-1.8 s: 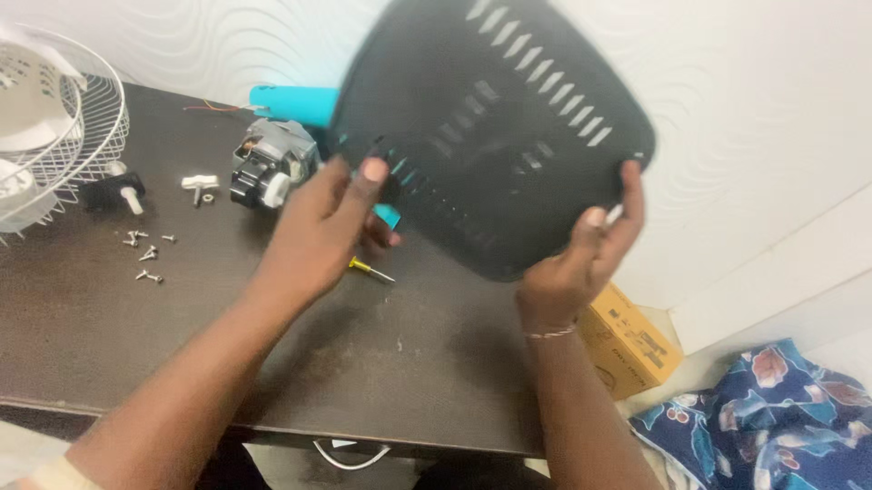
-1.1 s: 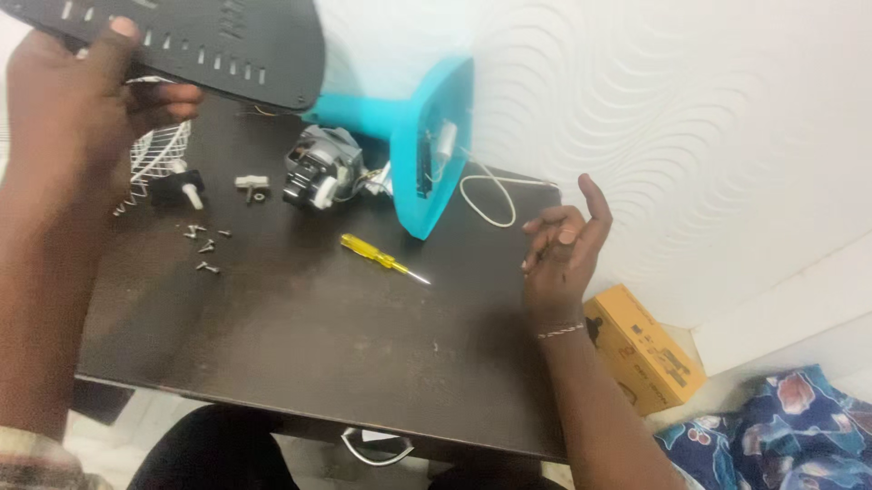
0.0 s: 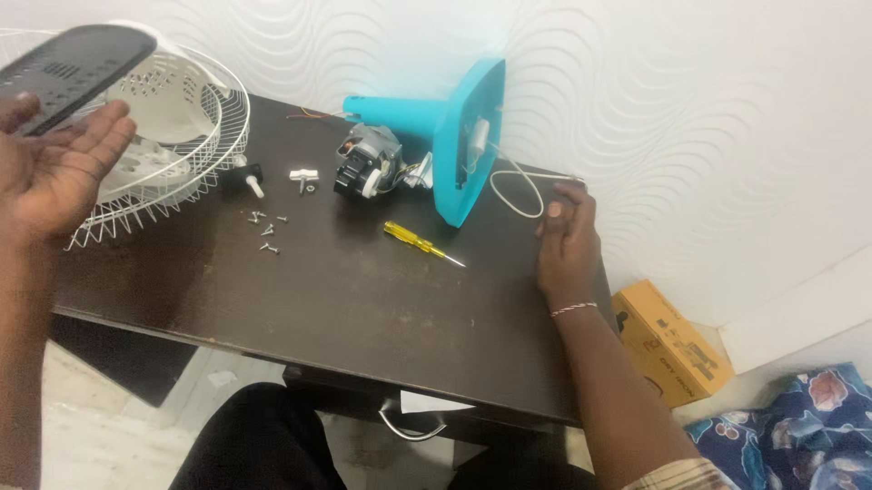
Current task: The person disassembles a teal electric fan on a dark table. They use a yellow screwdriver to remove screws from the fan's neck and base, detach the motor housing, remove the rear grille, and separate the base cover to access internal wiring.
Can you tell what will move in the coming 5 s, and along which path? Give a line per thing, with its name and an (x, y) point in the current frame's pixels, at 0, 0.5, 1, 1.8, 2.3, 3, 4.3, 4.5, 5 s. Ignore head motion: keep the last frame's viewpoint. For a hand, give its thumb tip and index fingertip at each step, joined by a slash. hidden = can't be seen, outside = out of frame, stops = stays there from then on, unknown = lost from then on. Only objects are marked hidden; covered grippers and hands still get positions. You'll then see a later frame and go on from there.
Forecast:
black vented base cover: (65, 75) (90, 69) hidden hidden hidden hidden hidden hidden hidden
teal fan base with neck: (465, 140) (465, 140) (463, 122) (456, 111) (448, 104) (454, 107) (463, 110) (457, 108) (443, 100)
yellow screwdriver: (421, 244) (421, 244) (423, 237) (536, 185) (537, 120) (516, 127) (511, 128) (510, 122) (502, 116)
left hand: (35, 100)/(86, 107) (331, 151)/(334, 144) (457, 130)/(434, 70) (449, 140)/(431, 82) (464, 147)/(425, 83) (463, 144)/(432, 81) (456, 148)/(426, 83) (457, 144)/(425, 84) (449, 139)/(418, 83)
right hand: (556, 202)/(554, 192) (473, 242)/(482, 232) (457, 248)/(444, 230) (511, 202)/(576, 159) (517, 120)/(585, 114) (502, 124)/(569, 119) (493, 128)/(559, 121) (494, 124)/(562, 112) (518, 113)/(551, 100)

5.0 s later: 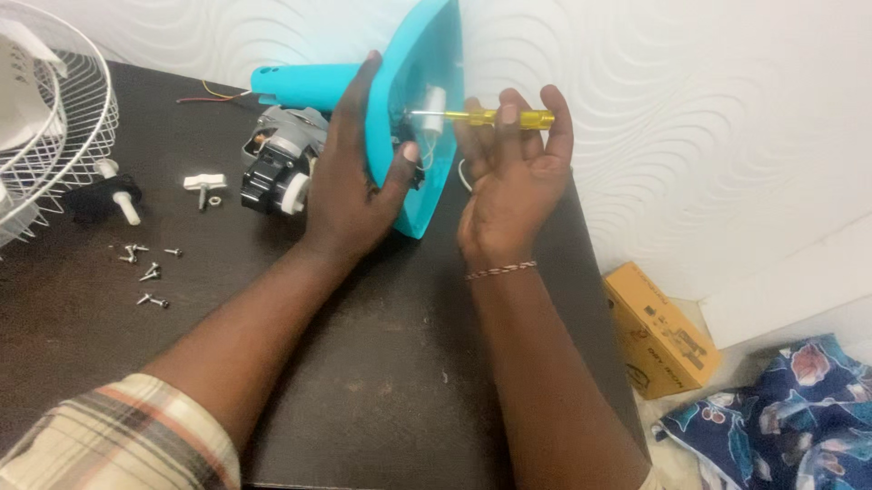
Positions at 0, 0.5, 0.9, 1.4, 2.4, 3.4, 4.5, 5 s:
yellow screwdriver: (486, 117) (487, 121) (492, 116) (497, 115) (496, 122) (504, 129) stops
right hand: (507, 111)/(544, 90) (518, 119)/(544, 97) (522, 114)/(566, 85) (533, 110)/(565, 85) (526, 110)/(558, 87) (513, 111)/(518, 100) (532, 119)/(566, 100) (535, 118)/(567, 99)

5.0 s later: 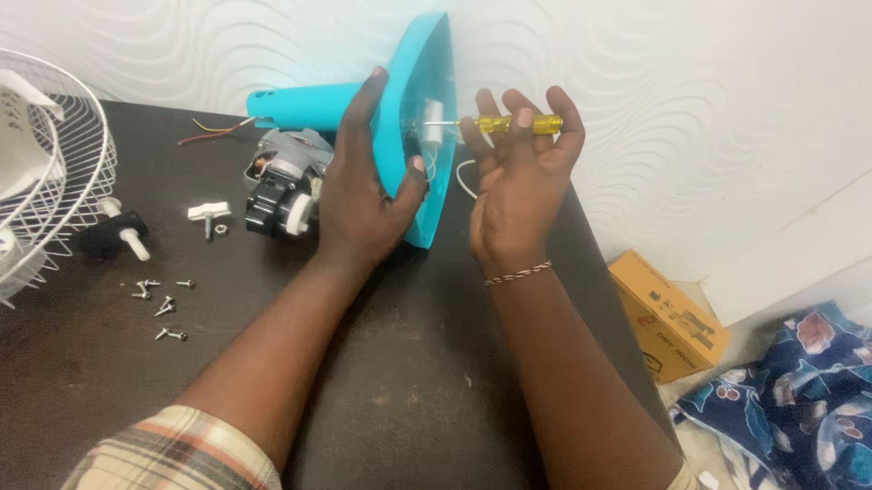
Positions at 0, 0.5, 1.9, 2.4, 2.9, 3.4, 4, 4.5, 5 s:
teal fan base with neck: (407, 125) (410, 131) (372, 56) (362, 95) (378, 157) (386, 158) (385, 164) stops
yellow screwdriver: (496, 124) (490, 128) (505, 238) (498, 260) (451, 322) (427, 296) (420, 293) (400, 308) (382, 333)
left hand: (416, 163)/(373, 81) (416, 165)/(375, 81) (341, 173)/(255, 60) (309, 233)/(258, 167) (342, 278)/(222, 183) (327, 265)/(247, 162) (333, 265)/(308, 178) (349, 259)/(343, 232) (340, 262)/(338, 238)
right hand: (527, 112)/(554, 91) (515, 117)/(543, 97) (556, 246)/(539, 242) (538, 286)/(535, 277) (465, 339)/(454, 308) (423, 298)/(422, 269) (424, 289)/(416, 267) (396, 310)/(398, 274) (364, 339)/(358, 307)

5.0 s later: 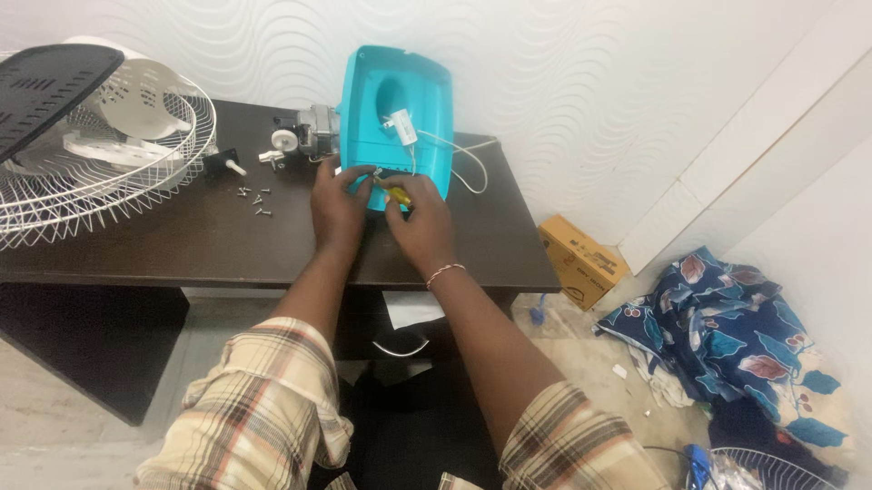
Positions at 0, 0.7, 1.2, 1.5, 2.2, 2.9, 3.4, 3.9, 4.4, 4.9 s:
yellow screwdriver: (396, 195) (454, 201) (451, 196) stops
left hand: (371, 179)/(370, 167) (378, 186)/(374, 177) (380, 181)/(368, 175) (377, 185)/(368, 179) (377, 182)/(361, 183) (378, 184)/(363, 174) (371, 183)/(360, 183) (373, 183)/(360, 186) (373, 180)/(359, 181) (363, 177)/(343, 178)
right hand: (389, 197)/(386, 182) (458, 199)/(458, 195) (454, 196)/(454, 193) (452, 195)/(452, 192) stops

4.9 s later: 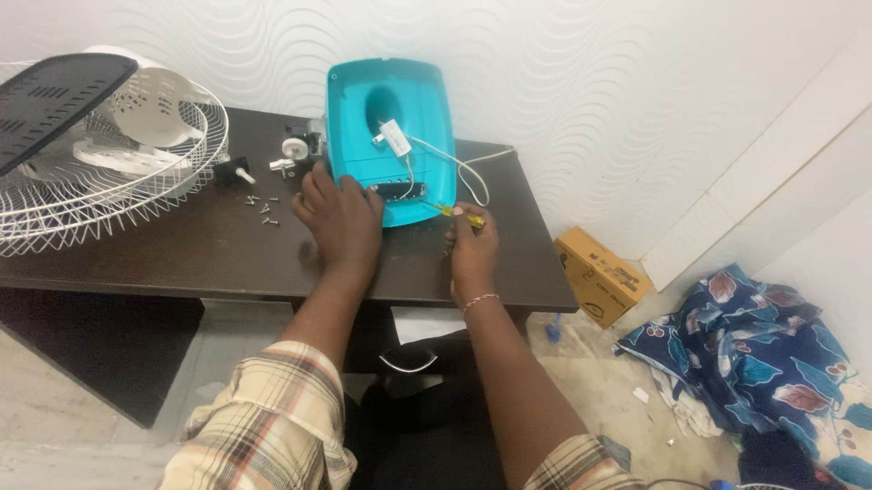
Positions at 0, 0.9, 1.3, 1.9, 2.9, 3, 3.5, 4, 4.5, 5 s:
yellow screwdriver: (454, 212) (450, 214) (449, 214) (450, 212) (427, 163) (425, 151) (423, 145) (417, 140) stops
left hand: (369, 191)/(349, 192) (318, 203)/(307, 202) (310, 210)/(287, 188) (367, 187)/(370, 141) (362, 202)/(381, 149) (362, 203)/(381, 149) (364, 203)/(381, 150) (363, 204)/(381, 155) (365, 205)/(379, 154) (369, 203)/(367, 156)
right hand: (455, 212)/(454, 209) (452, 212)/(451, 210) (450, 214)/(451, 211) (451, 209)/(449, 205) (430, 162)/(441, 154) (427, 149)/(438, 142) (422, 135)/(434, 132) (415, 130)/(429, 126) (408, 129)/(409, 111) (400, 130)/(414, 106)

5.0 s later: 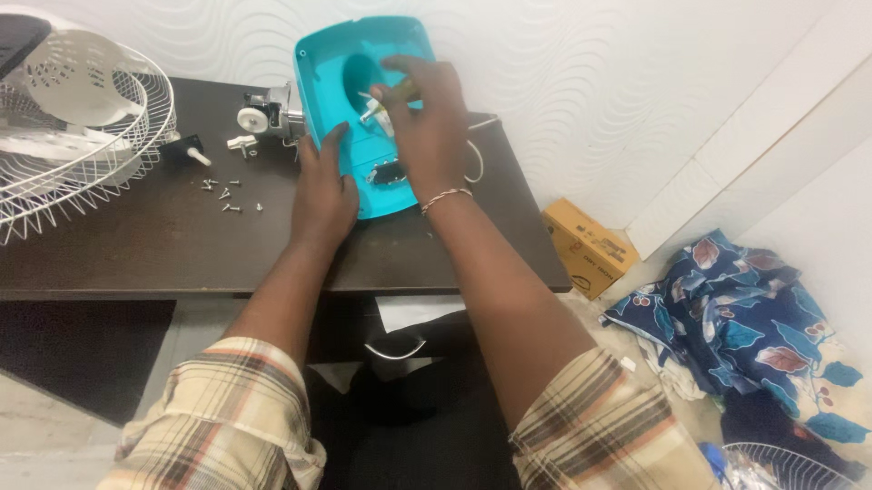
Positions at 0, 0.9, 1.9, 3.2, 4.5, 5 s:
yellow screwdriver: (390, 99) (392, 100) (385, 100) (388, 98) (384, 89) (449, 182)
left hand: (343, 180)/(339, 125) (343, 180)/(344, 131) (348, 180)/(373, 148) (349, 177)/(371, 158) (350, 178)/(372, 159) (354, 181)/(364, 154)
right hand: (377, 90)/(393, 61) (408, 84)/(419, 41) (395, 101)/(411, 50) (373, 95)/(381, 82) (388, 94)/(393, 71) (469, 165)/(469, 164)

